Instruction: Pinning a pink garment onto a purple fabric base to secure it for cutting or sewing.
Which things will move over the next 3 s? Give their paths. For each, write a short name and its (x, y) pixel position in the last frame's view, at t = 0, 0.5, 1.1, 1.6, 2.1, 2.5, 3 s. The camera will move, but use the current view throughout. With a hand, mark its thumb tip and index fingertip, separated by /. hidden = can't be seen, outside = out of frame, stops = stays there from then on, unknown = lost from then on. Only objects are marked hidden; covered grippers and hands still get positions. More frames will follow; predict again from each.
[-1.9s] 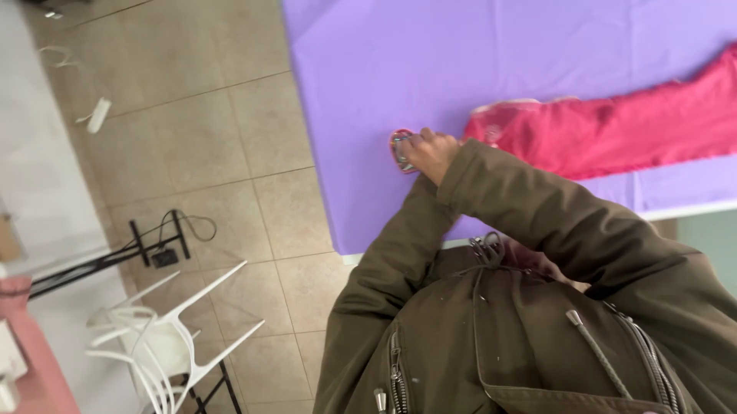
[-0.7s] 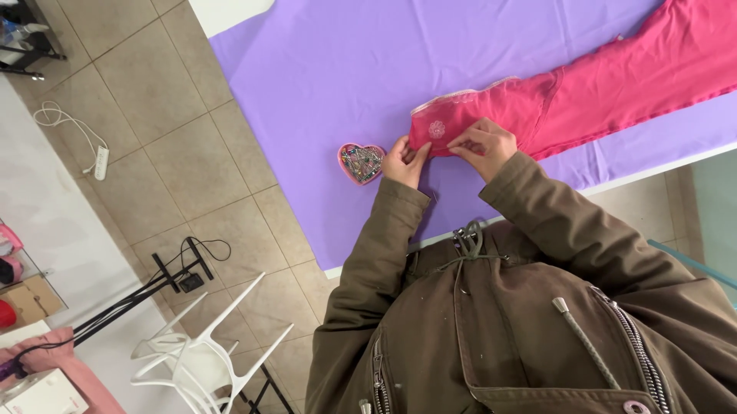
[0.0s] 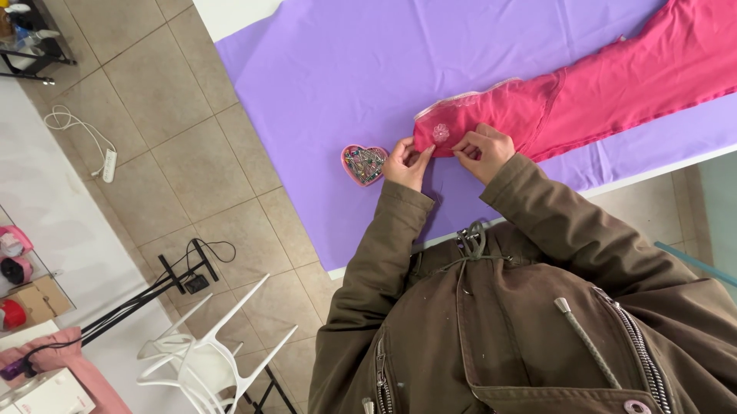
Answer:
pink garment: (622, 89) (625, 90) (626, 89) (627, 88) (626, 87) (632, 90) (638, 86)
left hand: (432, 148)/(424, 139) (429, 145)/(421, 137) (425, 148)/(419, 136) (429, 151)/(424, 138) (435, 150)/(430, 138) (415, 145)/(408, 134) (426, 148)/(426, 116)
right hand: (457, 153)/(457, 148) (452, 153)/(454, 146) (457, 157)/(456, 148) (458, 157)/(458, 149) (457, 157)/(458, 147) (489, 154)/(491, 148) (505, 185)/(493, 173)

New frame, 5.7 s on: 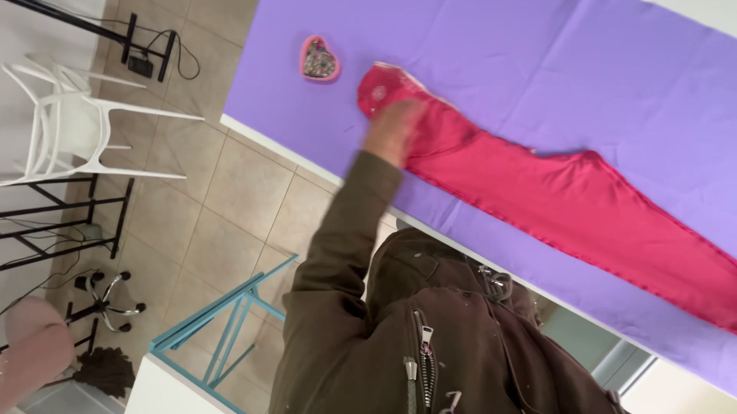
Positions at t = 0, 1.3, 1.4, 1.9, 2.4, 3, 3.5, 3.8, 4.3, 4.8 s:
pink garment: (564, 205) (564, 205) (564, 205) (564, 205) (564, 205) (607, 202) (603, 204) (608, 198) (606, 202) (609, 205)
pin with dark head: hidden hidden (363, 72) (434, 145) (593, 171) (550, 196) (554, 189) (575, 176) (562, 174) (561, 175)
left hand: (411, 130)/(422, 105) (368, 73)/(361, 68) (365, 70)/(360, 65) (428, 141)/(427, 137) (565, 148)/(570, 138) (552, 167)/(556, 152) (557, 163)/(559, 154) (550, 169)/(553, 155) (556, 164)/(559, 154) (562, 170)/(567, 160)

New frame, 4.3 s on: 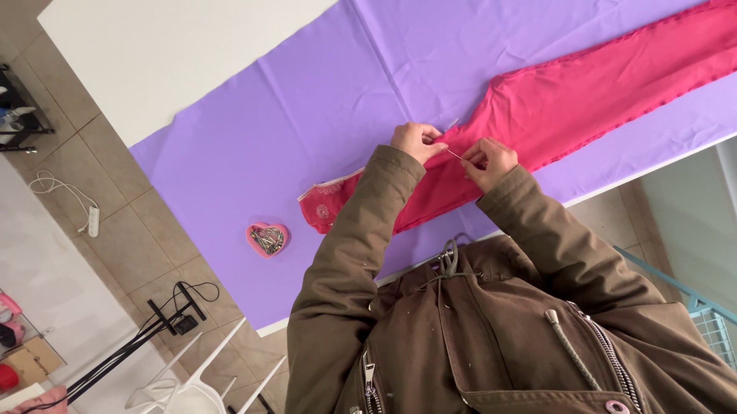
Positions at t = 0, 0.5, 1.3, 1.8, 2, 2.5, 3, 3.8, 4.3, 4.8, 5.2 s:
pink garment: (510, 124) (514, 126) (513, 128) (510, 134) (510, 134) (510, 134) (510, 134) (510, 134) (510, 134) (465, 167) (454, 161)
pin with dark head: (455, 154) (457, 153) (454, 159) (439, 166) (432, 169) (413, 177) stops
pin with yellow head: hidden hidden hidden hidden hidden hidden hidden (309, 263) (486, 152) (445, 135) (468, 144)
left hand: (446, 145)/(441, 135) (453, 148)/(448, 137) (445, 150)/(449, 138) (444, 175)/(450, 143) (452, 204)/(443, 161) (249, 242)/(244, 247) (263, 237)/(252, 239) (321, 256)/(318, 248) (434, 160)/(424, 135) (438, 140)/(427, 126) (446, 136)/(443, 129)
right hand: (463, 163)/(467, 158) (460, 160)/(467, 155) (457, 164)/(468, 159) (454, 169)/(457, 135) (448, 175)/(456, 131) (478, 174)/(480, 158) (426, 217)/(417, 204) (366, 257)/(357, 240) (491, 138)/(496, 135) (455, 145)/(456, 143) (469, 151)/(473, 151)

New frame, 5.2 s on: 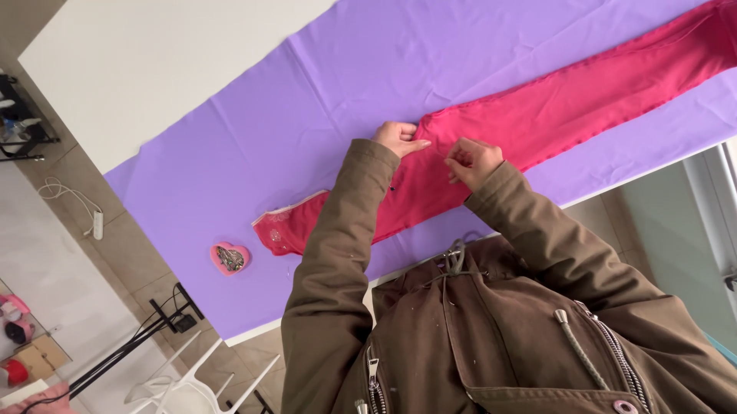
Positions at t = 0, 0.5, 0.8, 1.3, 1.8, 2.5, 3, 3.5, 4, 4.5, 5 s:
pink garment: (438, 167) (444, 172) (443, 167) (439, 169) (459, 148) stops
pin with yellow head: (443, 156) (450, 150) (448, 153) (443, 149) (459, 138) (487, 120) stops
pin with green head: hidden hidden hidden hidden hidden hidden hidden hidden (263, 227) (311, 235) (495, 143)
left hand: (427, 143)/(425, 135) (442, 143)/(439, 132) (439, 128)/(435, 124) (438, 129)/(434, 124) (457, 163)/(452, 125) (396, 212)/(395, 197) (274, 224)/(261, 228) (272, 216)/(267, 222) (267, 220)/(263, 226) (317, 240)/(309, 237) (383, 199)/(381, 182)
right hand: (448, 160)/(451, 160) (453, 155)/(459, 153) (451, 155)/(457, 152) (449, 152)/(458, 149) (460, 159)/(465, 116) (563, 87)/(577, 64) (538, 118)/(538, 109) (452, 177)/(451, 156) (414, 199)/(404, 184) (338, 251)/(324, 236) (494, 146)/(494, 139)

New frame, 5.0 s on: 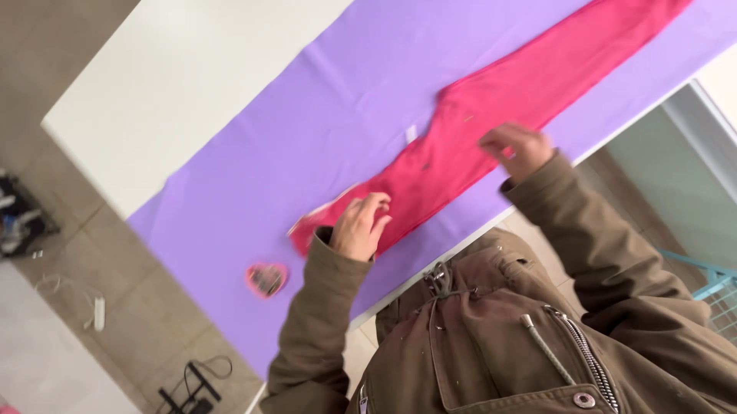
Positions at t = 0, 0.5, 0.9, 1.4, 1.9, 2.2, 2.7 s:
pink garment: (472, 132) (472, 132) (408, 125) (387, 121) (392, 106) (393, 105) (397, 97)
pin with green head: (484, 147) (547, 26) (535, 15) (517, 39) stops
left hand: (391, 218)/(386, 201) (462, 103)/(455, 78) (512, 49)/(506, 40) (499, 37)/(492, 33) (508, 34)/(502, 31) (510, 33)/(504, 29) (515, 33)/(511, 30)
right hand: (483, 150)/(482, 145) (554, 31)/(558, 29) (544, 22)/(548, 16) (526, 58)/(531, 51) (520, 60)/(526, 53) (522, 58)/(527, 51) (520, 54)/(526, 46)

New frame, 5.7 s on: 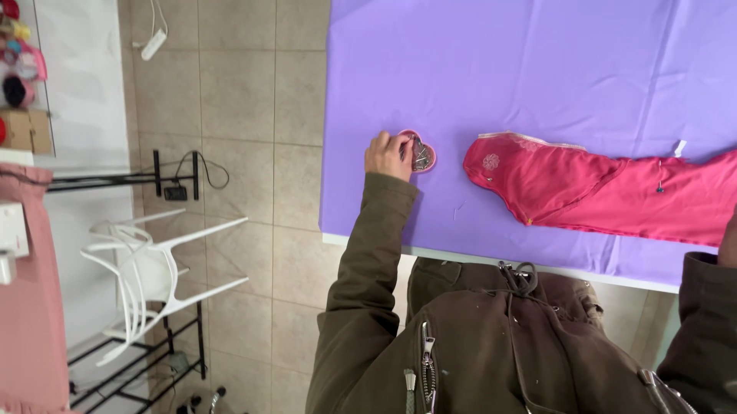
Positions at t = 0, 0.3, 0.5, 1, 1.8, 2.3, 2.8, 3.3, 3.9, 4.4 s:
pink garment: (651, 198) (651, 198) (651, 198) (651, 198) (651, 198) outside outside outside outside outside
long straight pin: hidden (400, 141) (405, 135) (571, 169) outside outside outside outside outside hidden
left hand: (411, 141)/(405, 142) (407, 140)/(404, 138) (408, 137)/(400, 127) (565, 173)/(560, 153) (693, 127)/(704, 113) (731, 177)/(726, 163) outside (731, 169)/(734, 163) outside (699, 171)/(691, 163)

